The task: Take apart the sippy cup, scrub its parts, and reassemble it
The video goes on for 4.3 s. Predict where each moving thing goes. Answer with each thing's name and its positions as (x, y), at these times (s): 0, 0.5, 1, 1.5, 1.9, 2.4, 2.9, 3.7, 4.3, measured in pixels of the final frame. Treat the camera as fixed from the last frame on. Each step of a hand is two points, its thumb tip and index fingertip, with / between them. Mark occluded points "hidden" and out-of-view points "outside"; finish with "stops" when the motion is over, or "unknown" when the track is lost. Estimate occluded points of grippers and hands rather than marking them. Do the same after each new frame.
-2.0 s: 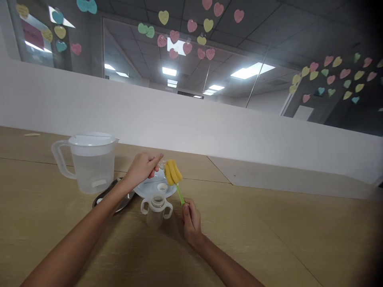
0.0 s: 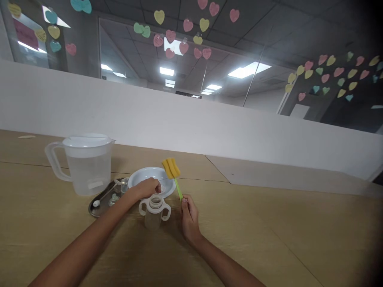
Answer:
yellow sponge brush with green handle: (175, 178) (177, 177) (173, 178) (173, 178) (173, 177) (166, 182) (172, 181) (172, 182) (175, 179)
white screw ring: hidden (164, 166) (158, 166) (156, 154) (162, 161) (155, 154) (167, 162) (176, 186) (177, 184)
left hand: (156, 194)/(159, 195) (159, 167)/(160, 167) (160, 170)/(160, 161) (158, 156)/(154, 150) (167, 164)/(162, 157) (156, 150)/(158, 146) (167, 163)/(168, 155) (176, 192)/(178, 166) (178, 189)/(172, 153)
right hand: (184, 198)/(178, 204) (183, 197)/(178, 201) (181, 200)/(175, 200) (179, 201)/(175, 199) (179, 201)/(175, 199) (178, 204)/(172, 203) (179, 204)/(174, 204) (181, 207)/(176, 207) (183, 205)/(177, 206)

